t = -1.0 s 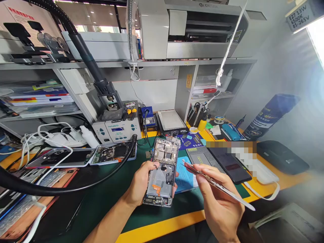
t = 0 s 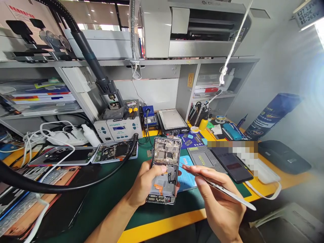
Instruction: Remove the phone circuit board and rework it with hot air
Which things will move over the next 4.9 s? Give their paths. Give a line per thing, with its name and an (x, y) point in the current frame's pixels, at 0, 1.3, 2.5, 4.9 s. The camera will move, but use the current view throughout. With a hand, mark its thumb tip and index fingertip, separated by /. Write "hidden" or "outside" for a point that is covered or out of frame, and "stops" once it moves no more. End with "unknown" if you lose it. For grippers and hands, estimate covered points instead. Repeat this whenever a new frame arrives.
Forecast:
metal tweezers: (223, 190) (221, 174) (203, 200) (179, 211)
left hand: (168, 166)/(175, 166) (157, 166)/(178, 174) (158, 166)/(162, 167) (157, 167)/(156, 173)
right hand: (199, 179)/(200, 174) (210, 168)/(209, 163) (176, 187)/(172, 182) (167, 191)/(155, 192)

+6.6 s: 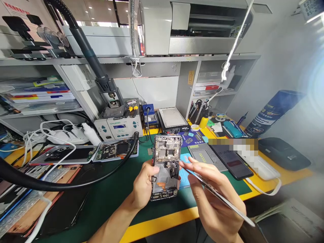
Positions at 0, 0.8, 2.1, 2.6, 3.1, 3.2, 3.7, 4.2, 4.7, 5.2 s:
metal tweezers: (218, 196) (216, 194) (216, 197) (215, 197) (212, 198) (208, 206) (190, 203) (187, 200) (223, 203) (228, 185)
left hand: (159, 166)/(174, 165) (160, 167)/(173, 166) (158, 164)/(175, 166) (158, 165)/(174, 166) (160, 164)/(176, 163) (160, 164)/(176, 162) (157, 161)/(175, 159) (157, 150)/(172, 150) (171, 161)/(178, 165) (173, 169)/(179, 166)
right hand: (193, 181)/(193, 170) (192, 180)/(188, 170) (192, 184)/(188, 177) (191, 182)/(187, 175) (191, 182)/(182, 186) (190, 184)/(180, 189) (178, 187)/(168, 192) (178, 186)/(167, 191) (198, 183)/(192, 185) (204, 177)/(201, 173)

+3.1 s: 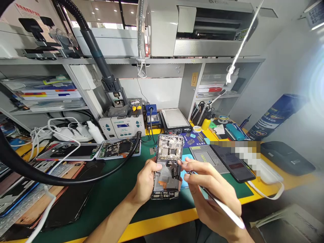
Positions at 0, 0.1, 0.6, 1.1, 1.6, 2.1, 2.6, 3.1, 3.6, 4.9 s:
opened phone chassis: (168, 167) (167, 168) (164, 167) (164, 166) (169, 169) (170, 169) (171, 170) (170, 172) (170, 172) (167, 174)
metal tweezers: (214, 198) (210, 206) (192, 203) (189, 199) (225, 203) (230, 186) (232, 182) (230, 173) (234, 179) (226, 190)
left hand: (162, 164)/(178, 163) (162, 163)/(179, 162) (160, 160)/(178, 159) (160, 149)/(175, 150) (173, 161)/(180, 165) (175, 169)/(181, 167) (174, 170)/(182, 165) (171, 169)/(183, 172) (173, 170)/(184, 171) (166, 165)/(182, 168)
right hand: (193, 182)/(185, 185) (192, 184)/(183, 188) (180, 187)/(171, 191) (180, 186)/(170, 190) (200, 183)/(194, 185) (206, 178)/(204, 173) (208, 176)/(205, 172) (207, 171)/(206, 168) (207, 175)/(203, 174) (203, 181)/(201, 188)

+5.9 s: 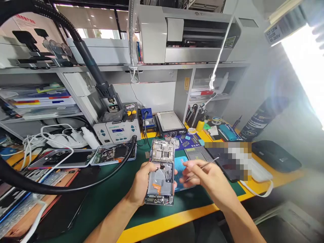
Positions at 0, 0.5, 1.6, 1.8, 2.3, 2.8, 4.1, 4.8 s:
opened phone chassis: (161, 172) (161, 168) (159, 169) (159, 169) (158, 171) (159, 170) (164, 169) (165, 166)
phone circuit board: (163, 151) (163, 148) (164, 150) (164, 149) (163, 151) (166, 149) (145, 144) (144, 146)
metal tweezers: (202, 167) (185, 174) (184, 180) (185, 181) (185, 182) (185, 180) (194, 182) (192, 181)
left hand: (160, 164)/(171, 167) (154, 152)/(160, 157) (164, 150)/(159, 152) (165, 152)/(161, 153) (165, 151)/(159, 154) (168, 149)/(163, 147) (142, 148)/(152, 138) (141, 147)/(144, 150)
right hand: (186, 161)/(182, 168) (170, 173)/(171, 183) (165, 175)/(165, 182) (165, 175)/(166, 184) (165, 177)/(165, 183) (165, 173)/(166, 181) (174, 175)/(171, 182) (176, 173)/(175, 181)

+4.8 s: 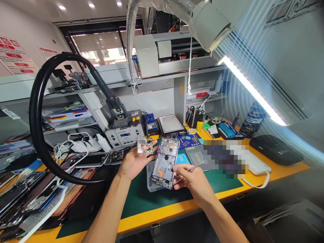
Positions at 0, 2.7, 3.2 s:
opened phone chassis: (165, 163) (94, 177) (94, 177)
phone circuit board: (145, 145) (153, 227) (157, 180)
metal tweezers: (186, 173) (156, 190) (180, 191)
left hand: (142, 146)/(146, 148) outside (155, 186)/(157, 192)
right hand: (172, 166)/(173, 174) (137, 201)/(142, 210) (160, 189)/(164, 201)

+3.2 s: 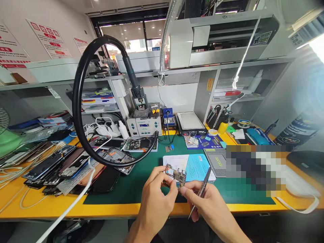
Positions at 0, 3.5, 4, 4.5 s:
opened phone chassis: (118, 160) hidden (80, 171) hidden
phone circuit board: (176, 175) (197, 179) (201, 179) (203, 181)
metal tweezers: (200, 192) (223, 197) (227, 199) (229, 202)
right hand: (179, 185)/(181, 198) (208, 184)/(212, 203) (212, 185)/(217, 204) (216, 187)/(218, 205)

